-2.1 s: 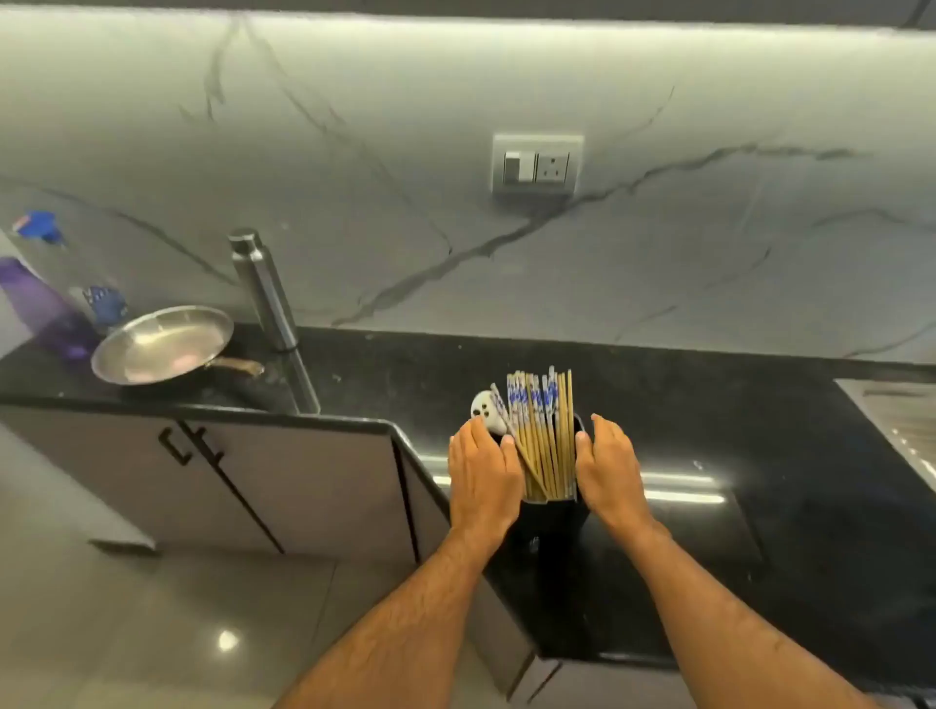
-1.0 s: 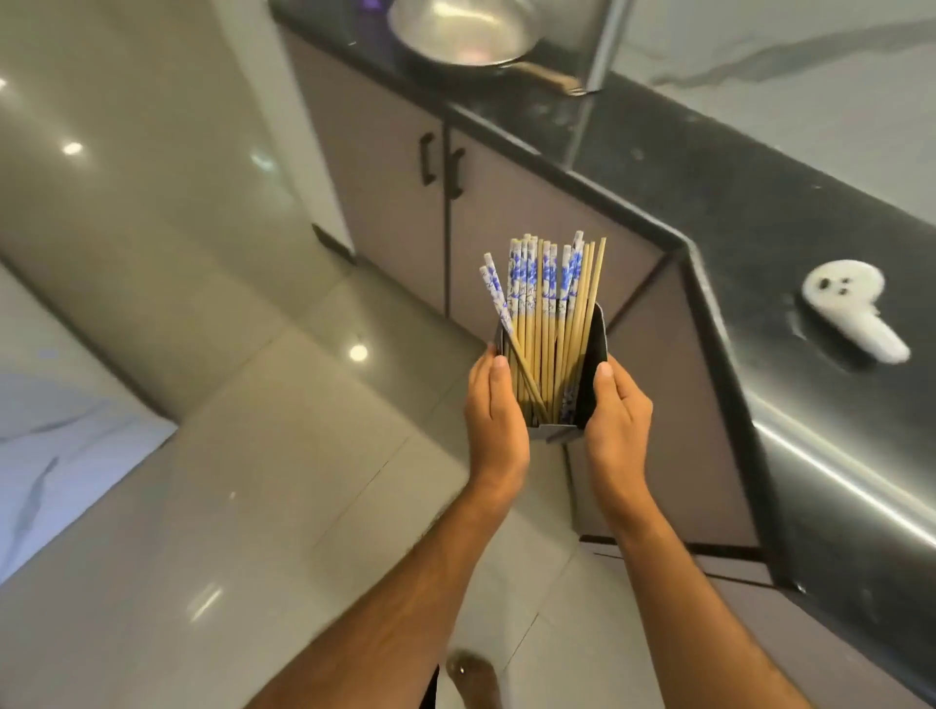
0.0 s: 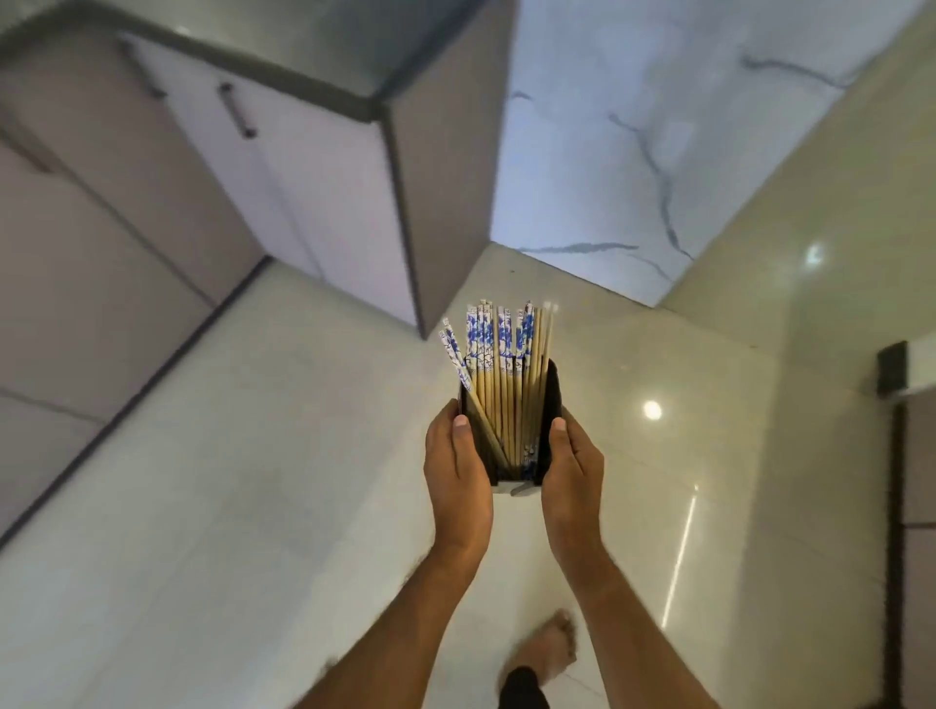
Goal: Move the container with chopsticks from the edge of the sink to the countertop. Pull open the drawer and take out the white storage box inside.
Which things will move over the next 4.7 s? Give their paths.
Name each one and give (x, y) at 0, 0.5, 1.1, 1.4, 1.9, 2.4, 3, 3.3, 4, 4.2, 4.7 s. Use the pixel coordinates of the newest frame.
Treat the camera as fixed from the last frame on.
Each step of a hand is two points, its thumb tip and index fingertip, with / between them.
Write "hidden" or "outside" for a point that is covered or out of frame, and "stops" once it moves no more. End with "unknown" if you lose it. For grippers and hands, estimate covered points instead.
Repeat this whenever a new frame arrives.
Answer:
black chopstick container: (513, 453) outside outside outside outside outside stops
left hand: (433, 425)/(442, 401) outside outside outside outside outside outside outside outside outside outside
right hand: (538, 422)/(519, 398) outside outside outside outside outside outside outside outside outside outside

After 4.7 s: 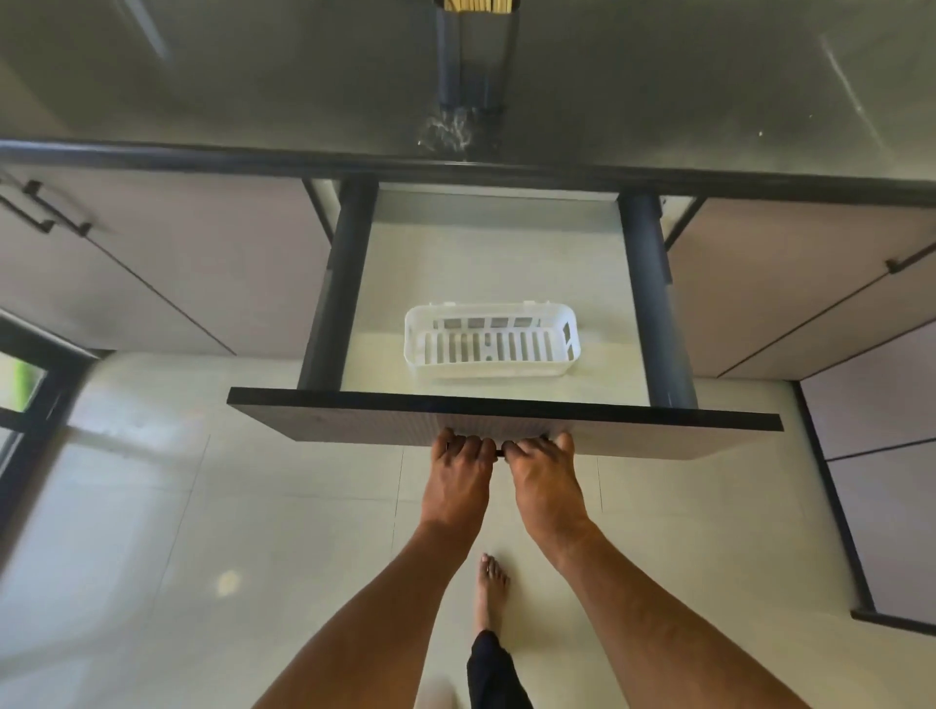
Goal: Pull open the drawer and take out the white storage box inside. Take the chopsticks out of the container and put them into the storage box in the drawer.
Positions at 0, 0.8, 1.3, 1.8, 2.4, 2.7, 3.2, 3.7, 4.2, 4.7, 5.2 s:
kitchen drawer with black handle: (500, 365) (498, 389) (489, 342) stops
white slotted storage box: (491, 339) (491, 339) (493, 388) (494, 379) (491, 362) stops
left hand: (482, 478)/(495, 442) (480, 528)/(490, 506) (405, 392)/(398, 380) (421, 360)/(423, 367) (401, 265)/(387, 253) (392, 59)/(388, 70) outside outside outside outside outside
right hand: (511, 485)/(502, 453) (509, 525)/(512, 512) (584, 387)/(585, 393) (572, 392)/(572, 389) (569, 263)/(580, 258) (529, 33)/(525, 32) outside outside outside outside outside

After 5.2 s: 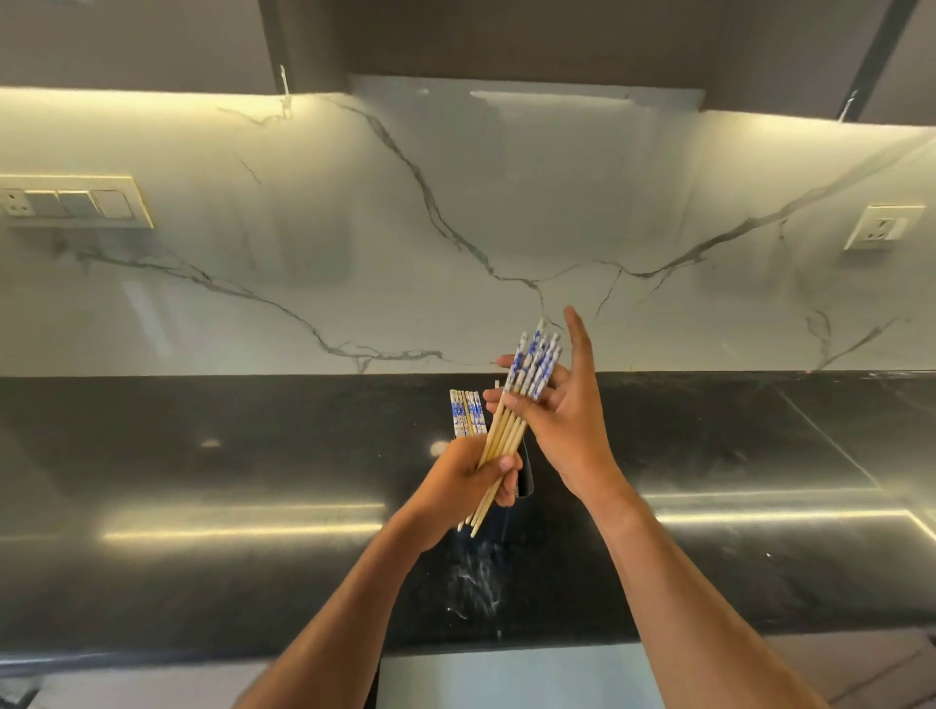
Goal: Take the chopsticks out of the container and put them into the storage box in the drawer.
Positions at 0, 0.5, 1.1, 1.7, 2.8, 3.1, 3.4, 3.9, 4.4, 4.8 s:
bunch of blue-patterned wooden chopsticks: (506, 427) (528, 554) (607, 660) outside outside outside outside outside hidden hidden
left hand: (508, 457)/(512, 480) (529, 562)/(537, 579) (557, 676)/(563, 690) outside outside outside outside outside (472, 508)/(473, 499) (457, 429)/(438, 418)
right hand: (510, 398)/(557, 316) (520, 480)/(547, 403) (614, 603)/(634, 528) outside outside outside outside outside (530, 509)/(527, 491) (485, 431)/(491, 408)

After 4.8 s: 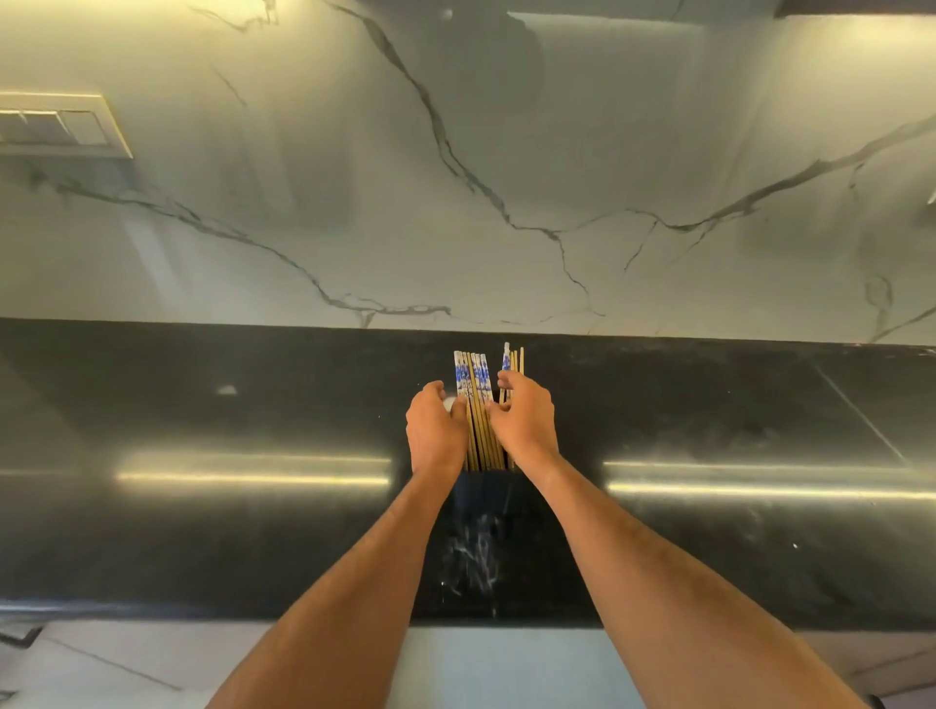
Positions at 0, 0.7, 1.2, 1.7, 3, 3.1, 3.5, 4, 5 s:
bunch of blue-patterned wooden chopsticks: (478, 421) (478, 419) (483, 414) (503, 377) (536, 614) (545, 627) (601, 693) outside outside
left hand: (460, 397)/(440, 383) (468, 392)/(475, 387) (468, 388)/(470, 376) (486, 312)/(495, 307) (552, 577)/(571, 585) (560, 587)/(579, 598) (611, 636)/(632, 645) (579, 674)/(588, 695) outside
right hand: (490, 400)/(499, 375) (481, 387)/(490, 369) (474, 381)/(477, 364) (493, 310)/(488, 290) (547, 468)/(572, 385) (551, 475)/(576, 376) (606, 532)/(613, 460) (615, 637)/(620, 534) outside

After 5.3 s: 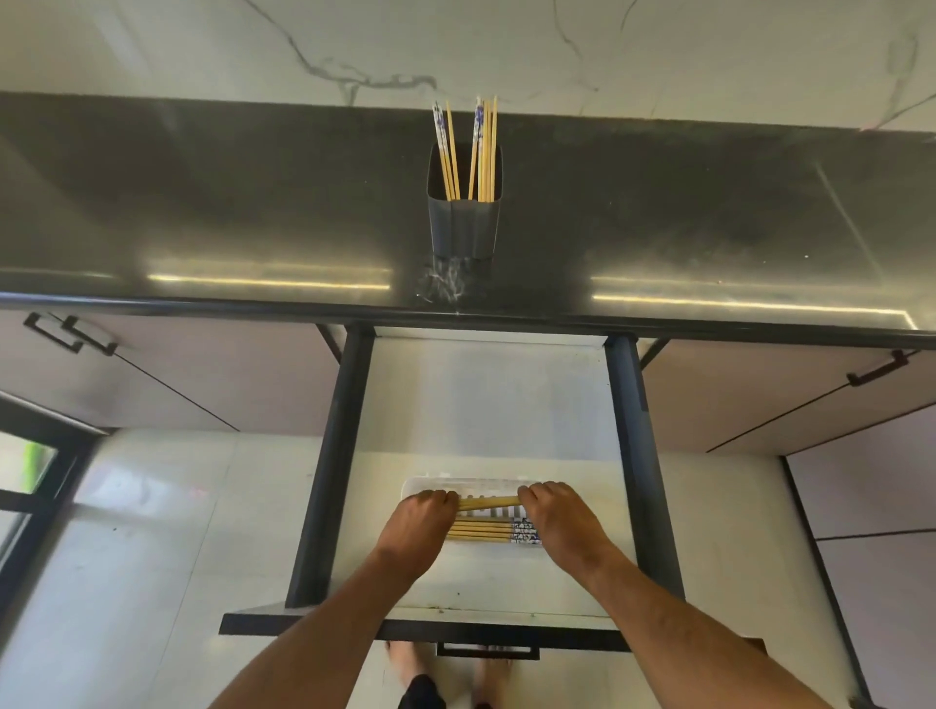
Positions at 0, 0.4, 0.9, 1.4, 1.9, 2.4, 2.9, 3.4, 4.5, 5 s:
bunch of blue-patterned wooden chopsticks: (475, 161) (475, 161) (475, 161) (475, 161) (475, 161) (475, 161) (475, 161) (474, 173) (460, 111) (468, 78)
left hand: (448, 524)/(456, 494) (445, 525)/(447, 498) (435, 530)/(448, 504) (439, 524)/(447, 497) (452, 466)/(453, 460) (436, 223)/(432, 214) (431, 132)/(427, 136) (449, 125)/(445, 131) (443, 42)/(449, 43) outside
right hand: (531, 517)/(518, 492) (518, 516)/(508, 492) (520, 517)/(507, 500) (521, 519)/(507, 501) (508, 470)/(514, 470) (500, 243)/(499, 237) (485, 138)/(485, 120) (471, 108)/(479, 98) (451, 5)/outside outside

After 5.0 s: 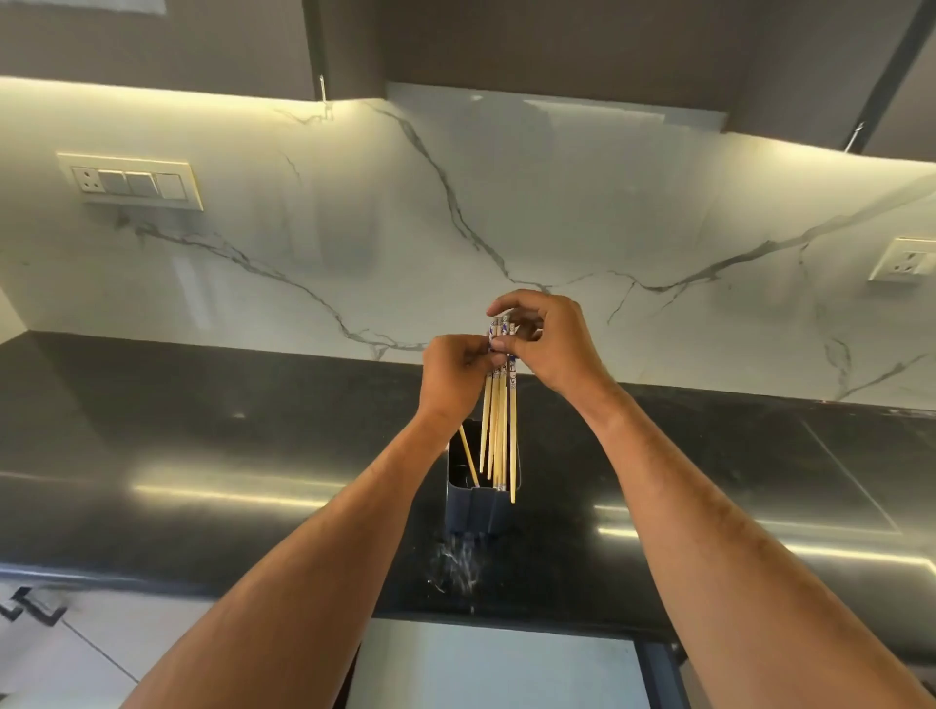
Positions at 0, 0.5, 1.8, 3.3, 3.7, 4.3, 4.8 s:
bunch of blue-patterned wooden chopsticks: (500, 409) (512, 450) (458, 663) outside outside stops
left hand: (499, 356)/(502, 343) (529, 445)/(537, 447) (489, 677)/(488, 677) outside outside outside outside
right hand: (497, 342)/(490, 313) (531, 367)/(529, 333) (529, 575)/(526, 556) outside outside outside outside

